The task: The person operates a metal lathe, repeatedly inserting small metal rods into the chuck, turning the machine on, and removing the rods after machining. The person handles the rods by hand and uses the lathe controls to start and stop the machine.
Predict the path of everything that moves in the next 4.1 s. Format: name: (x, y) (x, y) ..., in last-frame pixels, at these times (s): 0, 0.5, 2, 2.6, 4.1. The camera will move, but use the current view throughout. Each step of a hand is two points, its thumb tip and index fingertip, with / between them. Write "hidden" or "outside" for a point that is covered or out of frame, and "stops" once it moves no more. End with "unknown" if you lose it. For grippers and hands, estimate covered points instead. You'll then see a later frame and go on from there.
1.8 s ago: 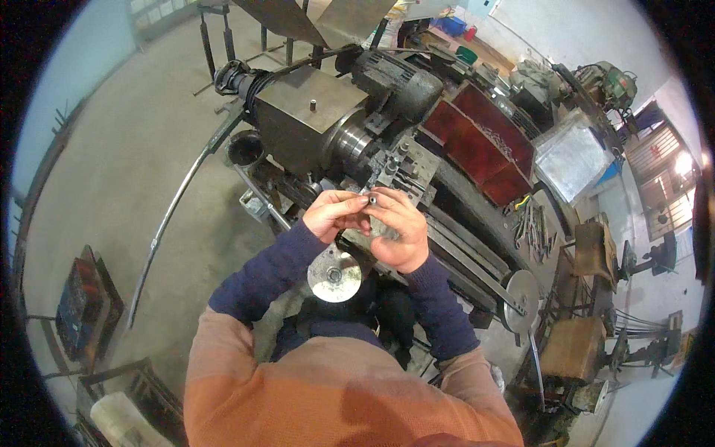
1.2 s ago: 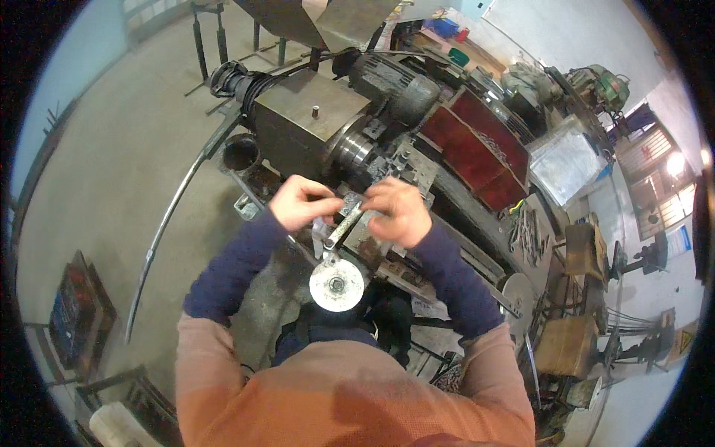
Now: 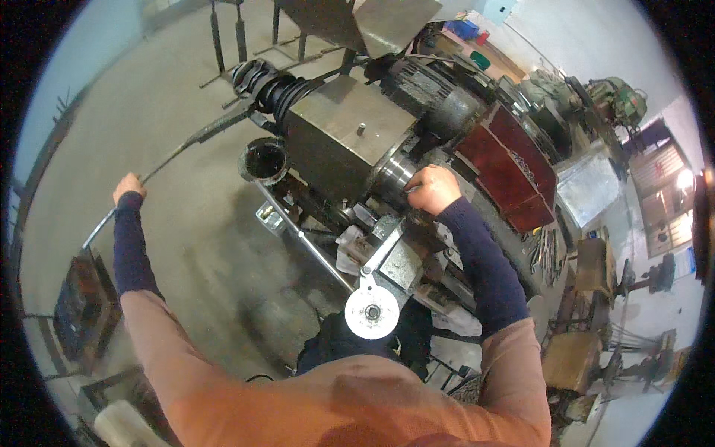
long curved chuck lever: (151, 174) (179, 192) (179, 192) (179, 192) (176, 199)
cross-slide lever with bright disc: (371, 312) (371, 312) (360, 309) (356, 308) (372, 313)
carriage lever with large gray disc: (540, 331) (540, 331) (528, 323) (526, 325) (536, 326)
lathe carriage with tool holder: (453, 203) (453, 203) (440, 203) (438, 201) hidden
left hand: (136, 186)/(136, 179) (262, 215)/(261, 205) (261, 187)/(259, 185) (249, 184)/(249, 187) (160, 214)/(153, 221)
right hand: (416, 196)/(410, 188) (502, 282)/(506, 263) (505, 394)/(507, 399) (531, 374)/(547, 370) (402, 195)/(404, 184)

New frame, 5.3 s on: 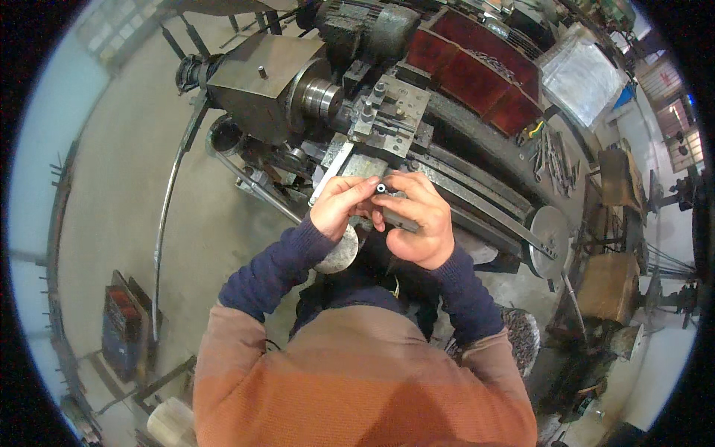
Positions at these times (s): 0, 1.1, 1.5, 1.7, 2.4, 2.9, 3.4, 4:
small metal rod: (381, 188) (377, 184) (348, 177) (322, 151) (252, 83) (256, 77) stops
small metal rod: (263, 73) (263, 73) (263, 73) (263, 73) (273, 63) (327, 122) (322, 131) (340, 106)
left hand: (371, 178)/(382, 200) (362, 175)/(375, 195) (346, 181)/(337, 188) (285, 127)/(280, 128) (251, 65)/(243, 55) (319, 118)/(329, 137) (313, 134)/(312, 143) (165, 226)/(160, 226)
right hand: (395, 225)/(384, 198) (392, 218)/(375, 192) (364, 219)/(348, 188) (349, 163)/(324, 138) (292, 88)/(276, 71) (351, 162)/(335, 134) (349, 161)/(338, 143) (354, 119)/(351, 112)

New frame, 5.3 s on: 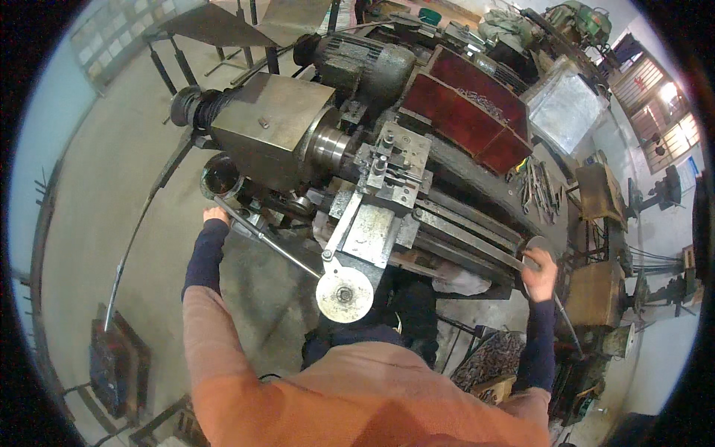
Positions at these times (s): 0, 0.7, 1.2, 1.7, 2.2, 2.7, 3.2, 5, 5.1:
left hand: (226, 216)/(224, 216) (237, 195)/(236, 196) (233, 203)/(230, 202) (230, 196)/(229, 198) (224, 194)/(225, 197) (210, 208)/(203, 207) (253, 218)/(243, 220) (293, 258)/(296, 258) (322, 261)/(323, 264)
right hand: (526, 269)/(529, 253) (543, 336)/(549, 338) (528, 342)/(536, 349) (552, 321)/(559, 322) (547, 322)/(553, 326) (546, 323)/(553, 322) (546, 329)/(558, 326) (384, 287)/(374, 272) (385, 297)/(379, 283)

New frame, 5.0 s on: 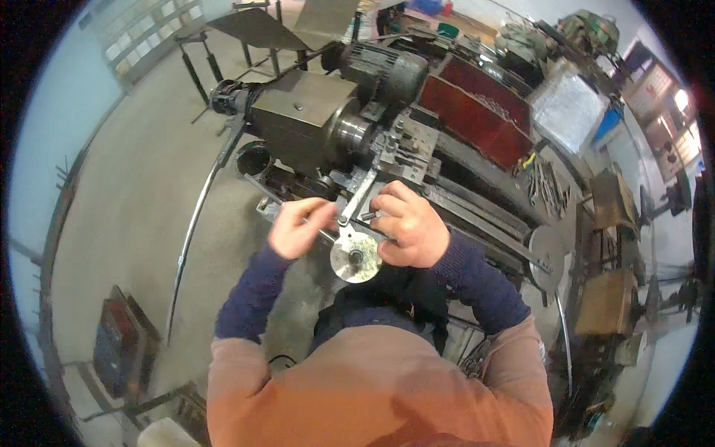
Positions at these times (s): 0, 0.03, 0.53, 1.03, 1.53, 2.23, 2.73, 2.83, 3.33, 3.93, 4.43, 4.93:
small metal rod: (368, 216) (369, 221) (399, 242) (406, 234) (409, 228) (506, 116) hidden hidden hidden hidden hidden hidden
small metal rod: hidden hidden hidden hidden hidden hidden hidden hidden hidden (516, 379) (480, 259) (447, 236)
left hand: (315, 209)/(317, 213) (340, 212)/(341, 219) (391, 240)/(397, 248) (395, 235)/(409, 237) (406, 227)/(408, 237) (314, 171)/(315, 170) (289, 195)/(289, 186) (292, 193)/(292, 186) (298, 185)/(292, 182) (295, 188)/(292, 183) (433, 238)/(435, 240) (443, 234)/(442, 240)
right hand: (393, 236)/(384, 220) (393, 246)/(388, 230) (413, 267)/(412, 258) (420, 264)/(411, 244) (417, 258)/(412, 237) (504, 137)/(505, 120) (539, 263)/(545, 247) (549, 308)/(555, 296) (493, 387)/(497, 390) (507, 381)/(512, 379) (479, 299)/(478, 267) (452, 271)/(448, 241)

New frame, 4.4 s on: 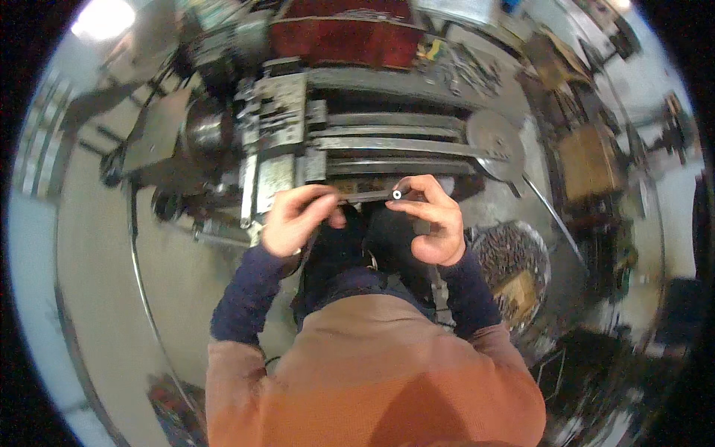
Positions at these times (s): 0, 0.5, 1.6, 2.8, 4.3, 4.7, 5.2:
small metal rod: (397, 194) (342, 190) (288, 194) (288, 193) (274, 192) (265, 193) (237, 131)
left hand: (328, 200)/(335, 198) (335, 191)/(342, 195) (268, 192)/(279, 200) (280, 197)/(293, 207) (267, 190)/(284, 204) (257, 193)/(266, 199) (137, 306)/(131, 298)
right hand: (417, 240)/(398, 206) (367, 225)/(342, 197) (312, 225)/(298, 204) (322, 218)/(292, 200) (302, 212)/(279, 198) (289, 199)/(268, 191) (252, 133)/(247, 128)

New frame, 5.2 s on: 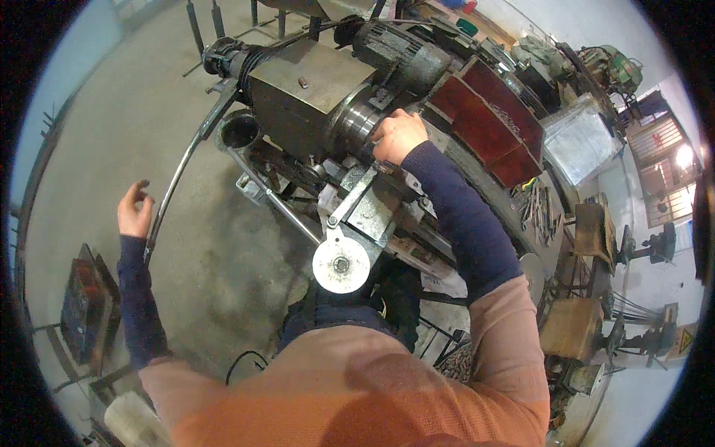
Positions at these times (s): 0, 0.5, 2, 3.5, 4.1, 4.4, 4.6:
long curved chuck lever: (172, 186) (171, 177) (137, 167) stops
cross-slide lever with bright disc: (341, 265) (341, 265) (332, 266) (317, 264) (336, 271) stops
carriage lever with large gray disc: (532, 275) hidden (523, 288) (520, 286) (527, 282) stops
left hand: (150, 196)/(149, 183) (157, 211)/(152, 204) (223, 156)/(222, 161) (241, 157)/(240, 160) (244, 180)/(237, 173) (256, 181)/(246, 181) (250, 187)/(245, 182)
right hand: (385, 150)/(381, 141) (382, 147)/(384, 140) (521, 358)/(525, 361) (538, 345)/(541, 347) (496, 346)/(511, 341) (504, 330)/(511, 323) (528, 282)/(534, 270)

